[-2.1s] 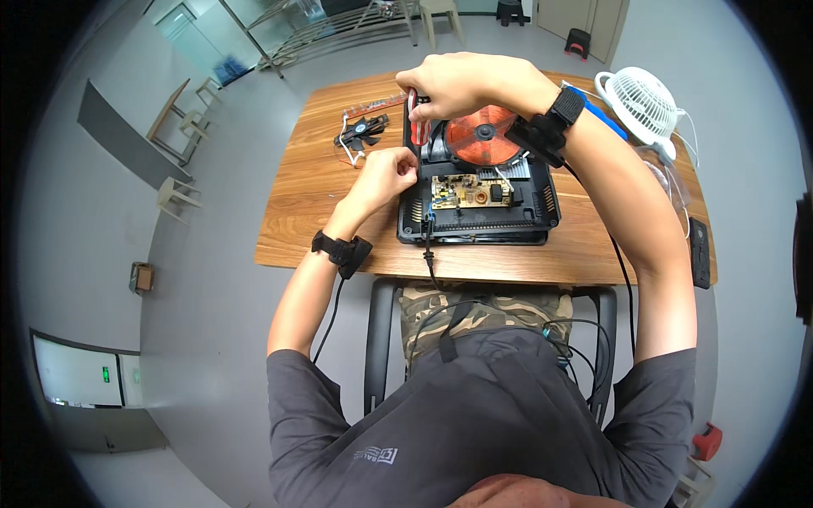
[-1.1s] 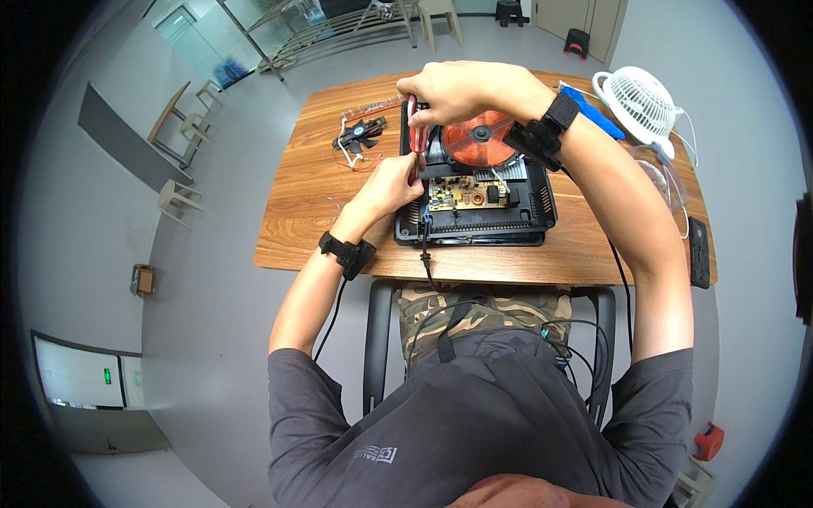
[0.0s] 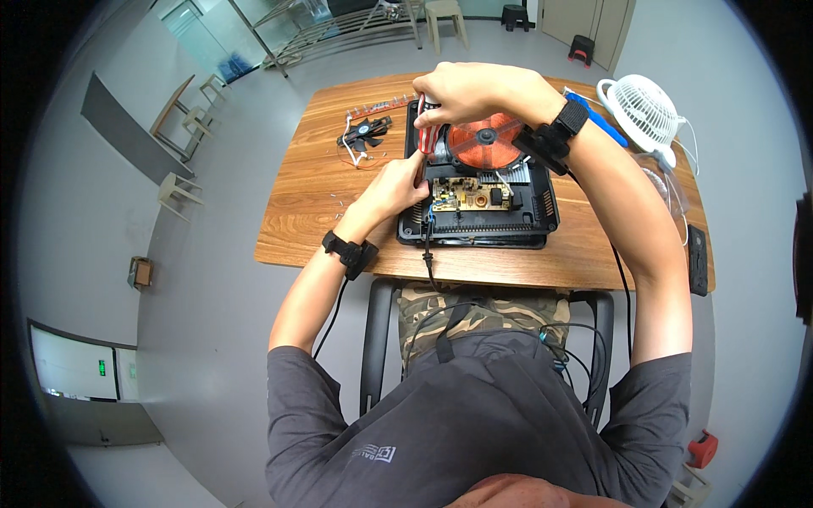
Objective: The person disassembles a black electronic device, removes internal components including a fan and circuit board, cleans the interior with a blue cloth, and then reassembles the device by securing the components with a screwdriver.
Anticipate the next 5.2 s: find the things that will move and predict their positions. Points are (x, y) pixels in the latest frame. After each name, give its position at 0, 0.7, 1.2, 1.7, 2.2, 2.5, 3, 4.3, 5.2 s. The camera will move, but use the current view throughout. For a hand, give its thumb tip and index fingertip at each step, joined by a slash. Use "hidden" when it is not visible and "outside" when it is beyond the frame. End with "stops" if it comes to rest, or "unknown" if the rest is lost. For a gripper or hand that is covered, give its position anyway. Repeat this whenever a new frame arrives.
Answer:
red and white screwdriver: (426, 136) (427, 136) (426, 137) (430, 142) (434, 149) (432, 157) (428, 163) (438, 151) (443, 142)
left hand: (425, 183)/(430, 159) (425, 184)/(429, 156) (425, 185)/(429, 152) (432, 189)/(433, 164) (428, 214)/(441, 172) (430, 218)/(442, 173) (427, 216)/(436, 174) (433, 209)/(432, 170) (431, 211)/(430, 158)
right hand: (416, 124)/(433, 101) (417, 130)/(435, 103) (417, 132)/(438, 104) (416, 138)/(440, 109) (418, 144)/(447, 117) (416, 152)/(444, 125) (413, 160)/(436, 133) (427, 138)/(447, 124) (435, 130)/(456, 120)

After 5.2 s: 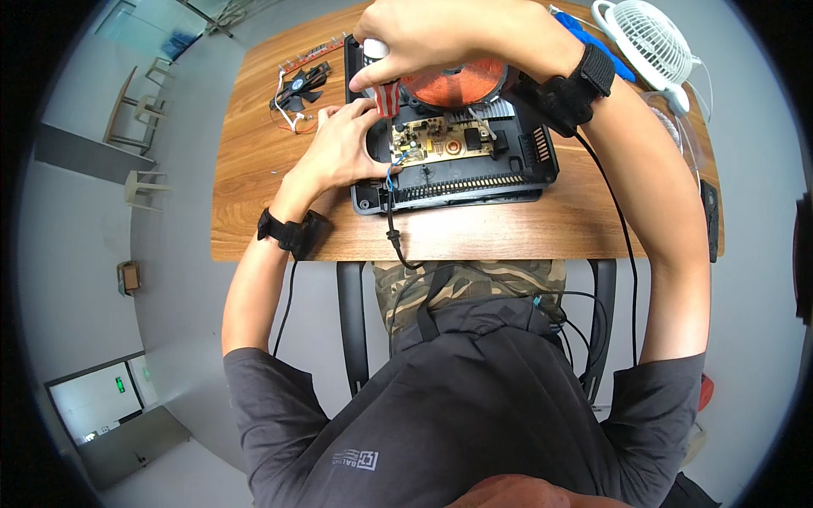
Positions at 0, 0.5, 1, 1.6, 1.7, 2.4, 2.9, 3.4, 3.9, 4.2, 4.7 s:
red and white screwdriver: (385, 93) (388, 92) (389, 92) (378, 113) (378, 114) (378, 108) (367, 102) (369, 99) (375, 108) (370, 109) (370, 125)
left hand: (392, 171)/(382, 105) (391, 165)/(385, 110) (387, 171)/(391, 122) (390, 173)/(392, 118) (389, 172)/(392, 119) (391, 171)/(392, 117) (389, 175)/(393, 125) (394, 182)/(395, 118) (391, 178)/(386, 115) (391, 177)/(386, 116) (396, 177)/(386, 125)
right hand: (367, 79)/(402, 58) (367, 74)/(399, 47) (370, 77)/(399, 48) (361, 98)/(384, 71) (360, 99)/(383, 72) (360, 97)/(390, 71) (358, 84)/(393, 67) (360, 77)/(402, 62) (364, 91)/(394, 73) (351, 92)/(393, 75) (356, 111)/(380, 80)

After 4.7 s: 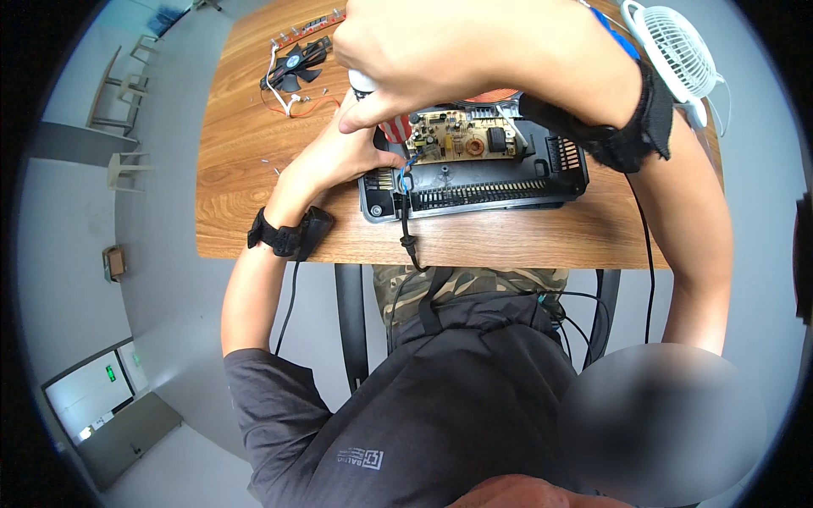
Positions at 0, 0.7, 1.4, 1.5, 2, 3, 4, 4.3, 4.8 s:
red and white screwdriver: (393, 123) (389, 121) (384, 135) (399, 128) (392, 132) (395, 126) (391, 143) (406, 122) (398, 135)
left hand: (405, 171)/(394, 111) (395, 160)/(401, 114) (394, 156)/(398, 111) (395, 152)/(404, 109) (389, 141)/(399, 104) (386, 136)/(399, 105) (391, 141)/(397, 104) (389, 131)/(394, 105) (381, 123)/(389, 99)
right hand: (377, 107)/(405, 68) (337, 120)/(391, 62) (367, 104)/(387, 91) (369, 110)/(397, 84) (379, 112)/(375, 82) (359, 110)/(361, 71) (396, 121)/(405, 96) (373, 104)/(409, 86) (376, 120)/(394, 96)

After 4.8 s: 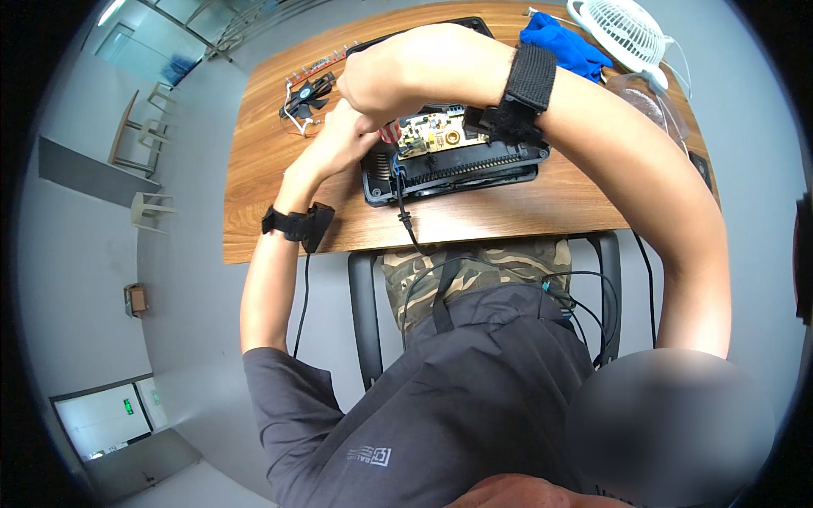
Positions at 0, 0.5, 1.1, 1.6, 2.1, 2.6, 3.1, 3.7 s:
red and white screwdriver: (389, 130) (388, 122) (373, 126) (388, 124) (384, 125) (384, 125) (390, 122) (483, 1)
left hand: (380, 131)/(384, 113) (368, 128)/(362, 104) (369, 133)/(360, 109) (370, 131)/(365, 109) (372, 130)/(370, 109) (372, 133)/(369, 111) (369, 132)/(363, 97) (372, 114)/(360, 97)
right hand: (370, 117)/(383, 102) (380, 112)/(381, 94) (375, 109)/(376, 93) (367, 104)/(368, 91) (369, 102)/(375, 96) (368, 115)/(372, 100) (375, 116)/(381, 90) outside

